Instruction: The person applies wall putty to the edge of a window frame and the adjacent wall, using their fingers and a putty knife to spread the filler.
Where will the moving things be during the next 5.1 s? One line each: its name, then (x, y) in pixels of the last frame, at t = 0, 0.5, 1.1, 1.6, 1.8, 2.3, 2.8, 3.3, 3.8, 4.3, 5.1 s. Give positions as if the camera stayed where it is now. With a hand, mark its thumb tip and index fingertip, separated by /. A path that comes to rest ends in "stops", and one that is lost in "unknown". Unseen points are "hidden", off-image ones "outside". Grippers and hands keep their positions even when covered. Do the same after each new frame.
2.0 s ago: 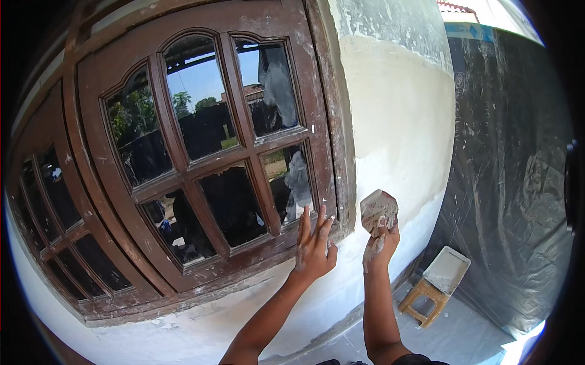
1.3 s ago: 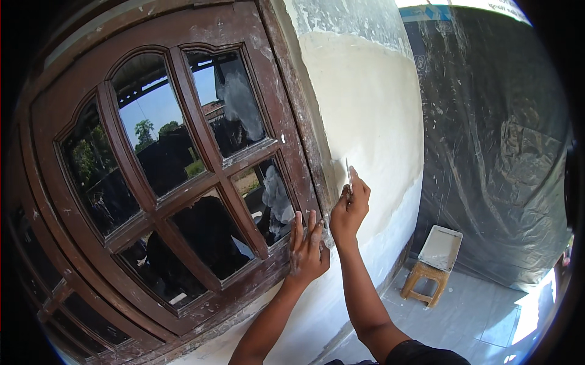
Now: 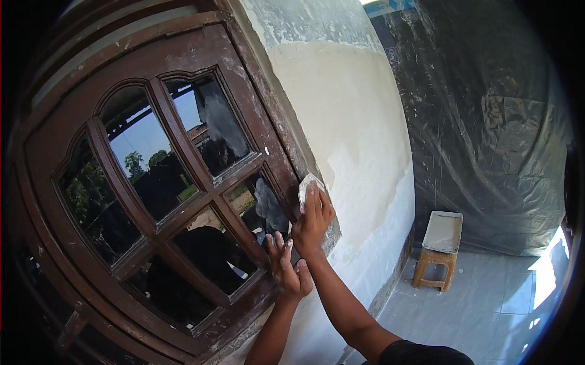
flat putty-covered plastic scraper: (311, 190) (314, 198) (326, 184) (327, 184) (308, 209) (317, 201) (318, 194) (330, 183) (322, 187) (329, 171) (328, 198)
right hand: (308, 207)/(313, 182) (313, 219)/(316, 193) (316, 207)/(323, 182) (321, 207)/(327, 182) (308, 225)/(310, 202) (312, 220)/(314, 198) (313, 215)/(317, 189) (320, 207)/(324, 183) (316, 210)/(320, 184) (319, 199)/(322, 170) (322, 222)/(320, 197)

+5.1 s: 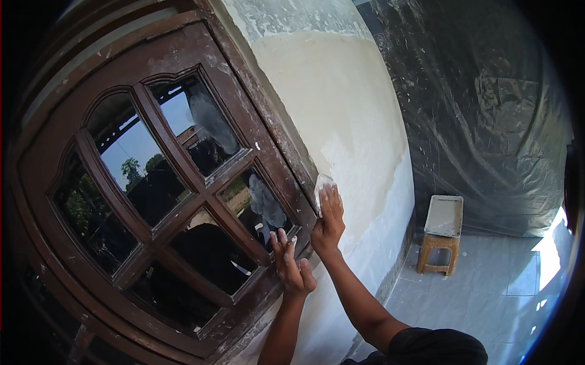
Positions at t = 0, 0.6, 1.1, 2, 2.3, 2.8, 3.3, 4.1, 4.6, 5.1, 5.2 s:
flat putty-covered plastic scraper: (324, 190) (338, 168) (332, 166) (330, 170) (328, 191) (317, 222) (380, 228) (450, 216) (472, 190) (470, 203) (469, 208)
left hand: (304, 258)/(291, 237) (308, 257)/(296, 235) (309, 257)/(298, 236) (307, 258)/(296, 237) (304, 258)/(292, 236) (308, 260)/(293, 241) (374, 268)/(358, 251) (455, 242)/(438, 238) (473, 208)/(461, 205) (470, 228)/(458, 226) (469, 232)/(457, 232)
right hand: (321, 214)/(316, 190) (336, 195)/(333, 171) (332, 195)/(328, 170) (326, 198)/(326, 173) (326, 217)/(323, 193) (321, 243)/(317, 223) (391, 238)/(386, 220) (460, 218)/(448, 207) (481, 192)/(470, 188) (475, 202)/(469, 201) (473, 207)/(467, 206)

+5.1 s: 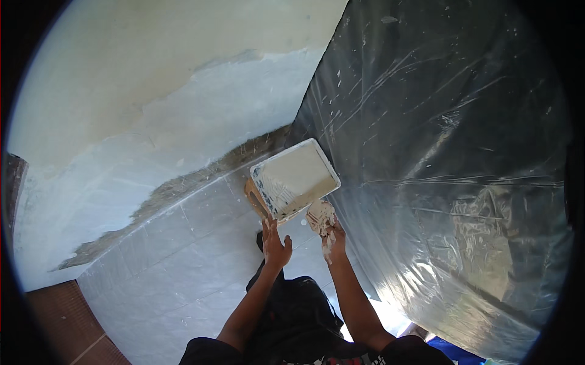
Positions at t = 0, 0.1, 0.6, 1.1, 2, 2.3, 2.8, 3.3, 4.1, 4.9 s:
flat putty-covered plastic scraper: (321, 216) (321, 214) (311, 212) (316, 214) (275, 196) (278, 206) (283, 211) (284, 212) (275, 197) (289, 207)
left hand: (286, 238)/(274, 220) (286, 238)/(274, 220) (289, 223)/(278, 207) (289, 223)/(278, 207) (290, 224)/(262, 211) unknown
right hand: (325, 226)/(324, 211) (323, 221)/(323, 209) (315, 224)/(308, 216) (323, 224)/(314, 215) (283, 195)/(274, 189) (286, 206)/(275, 201) (289, 208)/(281, 207) (290, 208)/(281, 207) (288, 197)/(278, 192) (298, 205)/(290, 203)

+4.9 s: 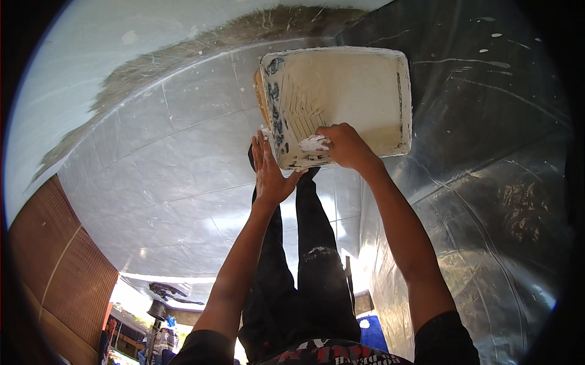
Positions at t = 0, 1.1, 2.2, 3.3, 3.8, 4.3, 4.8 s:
flat putty-covered plastic scraper: (314, 143) (358, 134) hidden hidden hidden hidden hidden
right hand: (330, 148)/(318, 137) (366, 137)/(360, 119) unknown

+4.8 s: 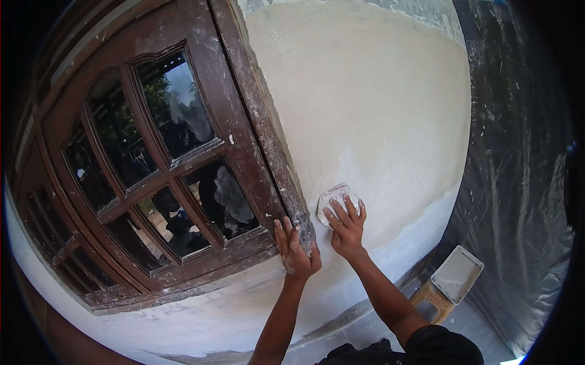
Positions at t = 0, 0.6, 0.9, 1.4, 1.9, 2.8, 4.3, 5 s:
flat putty-covered plastic scraper: (336, 204) (337, 216) (336, 188) (342, 217) (338, 225) (344, 194) (342, 172) (349, 217)
right hand: (337, 222)/(324, 210) (337, 233)/(324, 223) (337, 212)/(322, 199) (341, 234)/(328, 225) (341, 240)/(326, 232) (344, 218)/(331, 204) (347, 194)/(334, 180) (353, 236)/(342, 225)

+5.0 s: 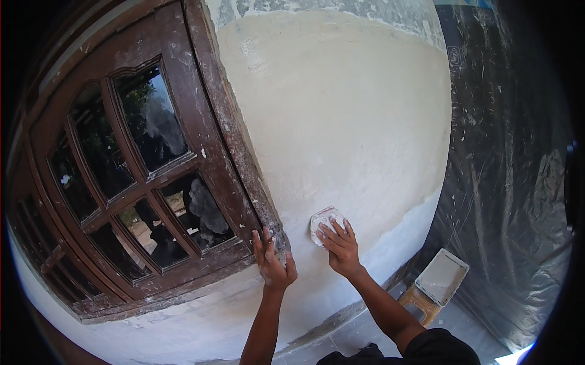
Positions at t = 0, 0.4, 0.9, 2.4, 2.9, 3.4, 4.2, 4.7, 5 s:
flat putty-covered plastic scraper: (326, 225) (372, 257) (450, 272) (431, 290) (430, 290) (431, 300) (446, 288) (440, 265) (416, 252)
left hand: (287, 253)/(273, 238) (321, 279)/(306, 266) (416, 287)/(405, 276) (423, 303)/(416, 300) (424, 302)/(417, 299) (424, 301)/(417, 300) (424, 294)/(417, 293) (425, 275)/(413, 269) (399, 268)/(384, 259)
right hand: (331, 244)/(319, 234) (374, 266)/(375, 253) (454, 274)/(452, 265) (434, 297)/(432, 291) (430, 296)/(427, 289) (432, 304)/(429, 298) (454, 289)/(448, 283) (448, 270)/(440, 259) (425, 257)/(415, 245)

